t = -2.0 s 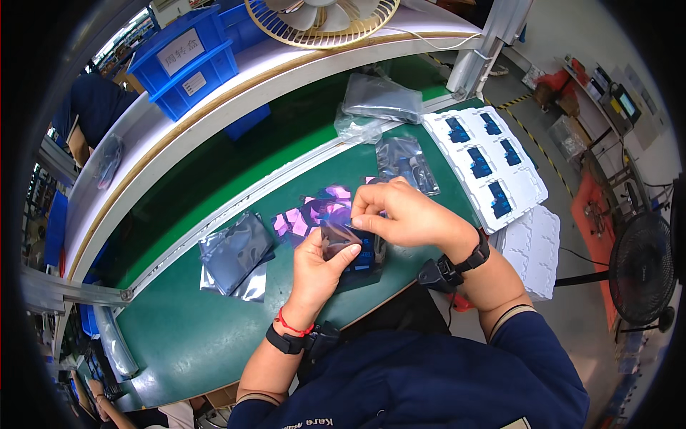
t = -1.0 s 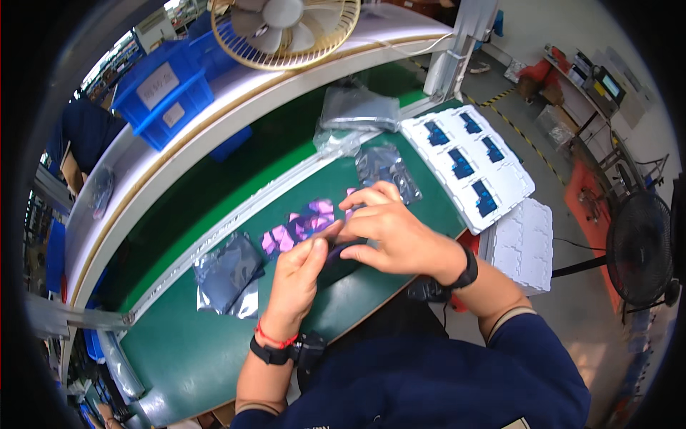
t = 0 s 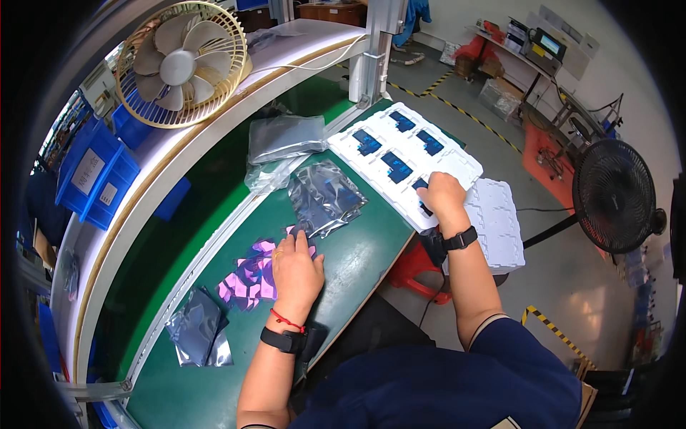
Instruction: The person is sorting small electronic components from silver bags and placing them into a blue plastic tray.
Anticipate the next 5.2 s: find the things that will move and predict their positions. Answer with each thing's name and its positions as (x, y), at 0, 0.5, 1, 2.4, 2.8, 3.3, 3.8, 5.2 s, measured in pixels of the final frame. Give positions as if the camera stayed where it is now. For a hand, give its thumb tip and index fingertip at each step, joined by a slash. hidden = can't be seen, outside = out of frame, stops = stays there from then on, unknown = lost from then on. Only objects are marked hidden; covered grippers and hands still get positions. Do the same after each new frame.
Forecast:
silver anti-static bag: (196, 325) (196, 325) (196, 325) (201, 320) (204, 317) (259, 309) (272, 312) (279, 304)
blue circuit board: (424, 195) (427, 191) (262, 280) (262, 290) (260, 291) (243, 299) (249, 294) hidden
pink iridescent film sheet: (300, 240) (270, 259) (265, 279) hidden hidden hidden hidden hidden
left hand: (319, 259)/(299, 233) (249, 267)/(262, 262) (273, 279)/(274, 271) (218, 335)/(215, 344) (233, 339)/(226, 335) (266, 325)/(257, 329) (270, 299)/(275, 299) (266, 286)/(275, 277)
right hand: (420, 191)/(431, 187) (422, 186)/(437, 184) (276, 268)/(275, 234) (287, 270)/(284, 252) (286, 274)/(283, 256) (267, 282)/(264, 265) (272, 277)/(270, 261) (297, 298)/(295, 287)

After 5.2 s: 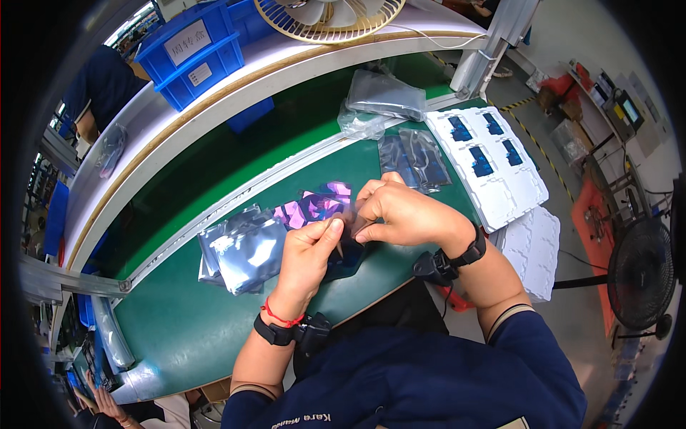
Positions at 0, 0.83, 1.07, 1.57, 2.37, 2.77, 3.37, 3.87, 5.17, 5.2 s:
silver anti-static bag: (343, 247) (433, 142) (414, 158) stops
silver anti-static bag: (247, 250) (247, 250) (247, 250) (247, 250) (247, 250) (247, 250) (247, 250) (247, 250) (237, 238) (238, 238)
left hand: (339, 224)/(347, 219) (283, 361)/(286, 346) (289, 386)/(292, 380) (291, 396)/(294, 390) (280, 369)/(282, 362) (269, 378)/(270, 371) (271, 382)/(273, 376) (279, 394)/(282, 388) (260, 259)/(252, 249) (261, 261)/(252, 250)
right hand: (365, 246)/(366, 235) (419, 163)/(428, 155) (430, 164)/(445, 152) (449, 216)/(451, 215) (491, 186)/(493, 186) (457, 375)/(452, 371) (451, 383)/(446, 377) (450, 372)/(445, 368) (484, 153)/(494, 150) (487, 152)/(497, 150)

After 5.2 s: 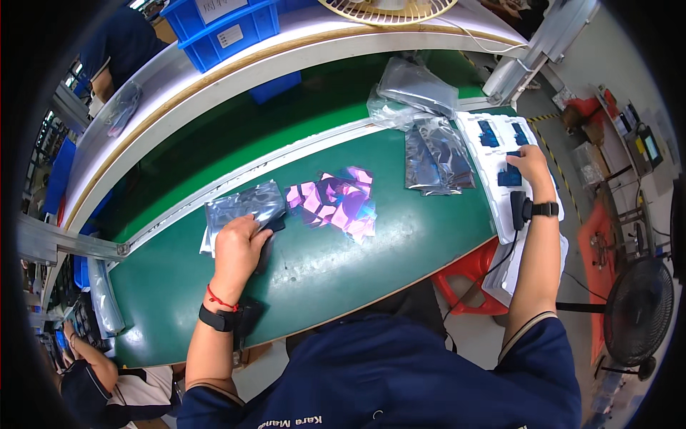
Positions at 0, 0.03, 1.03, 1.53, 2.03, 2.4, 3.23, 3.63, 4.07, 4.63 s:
silver anti-static bag: (247, 212) (247, 212) (246, 221) (246, 221) (246, 221) (246, 221) (250, 211) (350, 240) (367, 245) (377, 266)
blue circuit board: (511, 171) (514, 171) (447, 203) (411, 224) (367, 217) (351, 219) (389, 215) (378, 209) (392, 209) (384, 263)
pink iridescent film sheet: hidden hidden (360, 293) (347, 253) (361, 220) hidden hidden hidden hidden hidden
left hand: (267, 236)/(260, 225) (269, 239)/(260, 226) (345, 313)/(355, 299) (339, 268)/(343, 257) (342, 229)/(349, 220) (340, 235)/(338, 218) (246, 231)/(242, 235) (329, 251)/(316, 253) (358, 238)/(355, 245) (366, 241)/(373, 230)
right hand: (508, 161)/(518, 160) (511, 162)/(521, 161) (451, 196)/(454, 190) (416, 212)/(418, 206) (376, 204)/(384, 196) (360, 216)/(361, 199) (397, 213)/(403, 200) (385, 206)/(396, 189) (388, 214)/(389, 198) (394, 249)/(409, 234)

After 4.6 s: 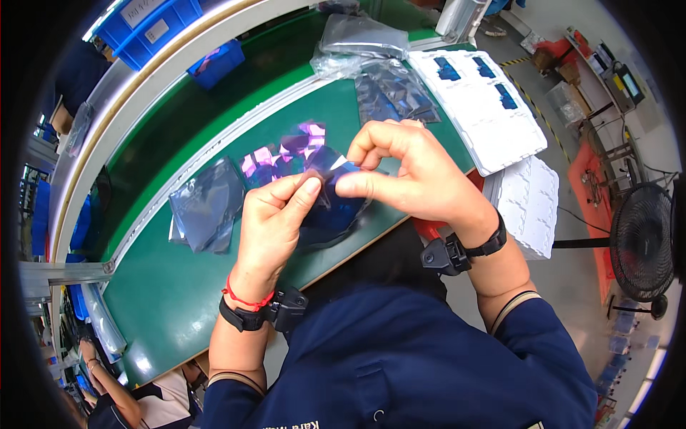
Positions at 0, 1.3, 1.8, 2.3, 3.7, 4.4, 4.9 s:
silver anti-static bag: (328, 206) (351, 171) (343, 171) (408, 79) (400, 90) stops
left hand: (317, 185)/(325, 174) (342, 159)/(351, 140) (326, 148)/(344, 136) (345, 327)/(351, 303) (318, 316)/(319, 292) (338, 314)/(329, 284) (336, 310)/(325, 278)
right hand: (347, 186)/(362, 168) (372, 166)/(371, 153) (371, 162)/(369, 130) (411, 86)/(424, 59) (358, 281)/(348, 268) (352, 300)/(336, 283) (357, 290)/(351, 275)

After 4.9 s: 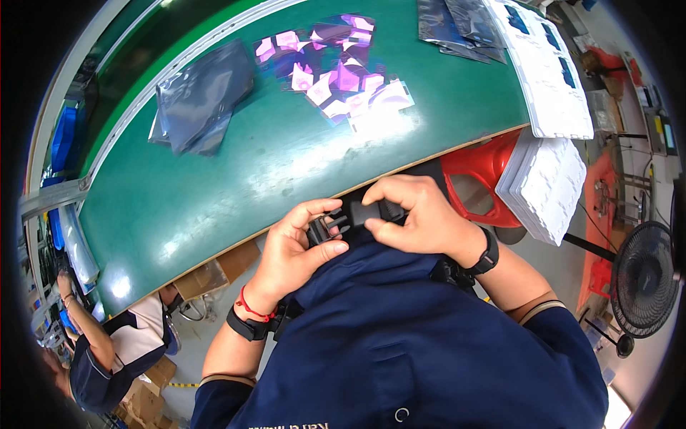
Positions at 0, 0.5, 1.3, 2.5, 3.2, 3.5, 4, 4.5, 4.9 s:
left hand: (345, 246)/(338, 203) (332, 217)/(333, 192) (274, 251)/(276, 243) (347, 261)/(335, 224) (349, 263)/(343, 238) (347, 267)/(341, 243) (348, 263)/(341, 238) (349, 261)/(345, 232) (343, 256)/(340, 229)
right hand: (376, 226)/(373, 206) (351, 240)/(328, 224) (380, 214)/(355, 220) (355, 253)/(353, 237) (338, 246)/(370, 247) (345, 248)/(376, 248) (360, 238)/(390, 239) (362, 244)/(361, 233) (356, 240)/(362, 228)

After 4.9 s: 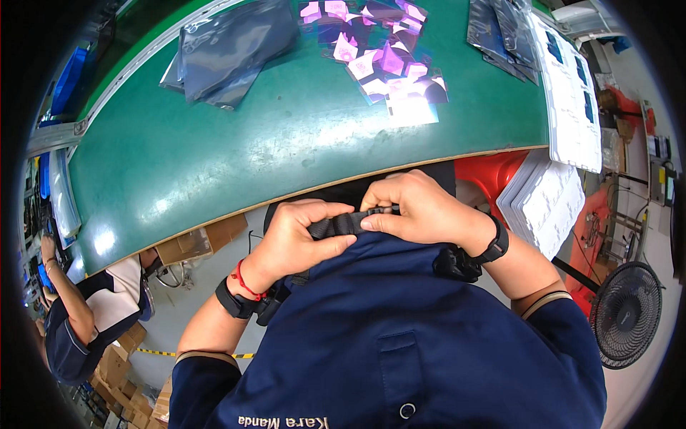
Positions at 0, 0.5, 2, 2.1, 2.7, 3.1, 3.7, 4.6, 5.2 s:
left hand: (351, 240)/(351, 212) (363, 253)/(361, 233) (350, 234)/(338, 247) (349, 233)/(341, 244) (358, 232)/(362, 196) (365, 204)/(376, 207) (366, 206)/(364, 221) stops
right hand: (366, 226)/(373, 215) (377, 242)/(402, 242) (377, 188)/(405, 190) (377, 178)/(403, 184) (481, 80)/(454, 106) (377, 143)/(370, 171) (379, 236)/(375, 205) (386, 228)/(382, 203) (388, 232)/(382, 205)

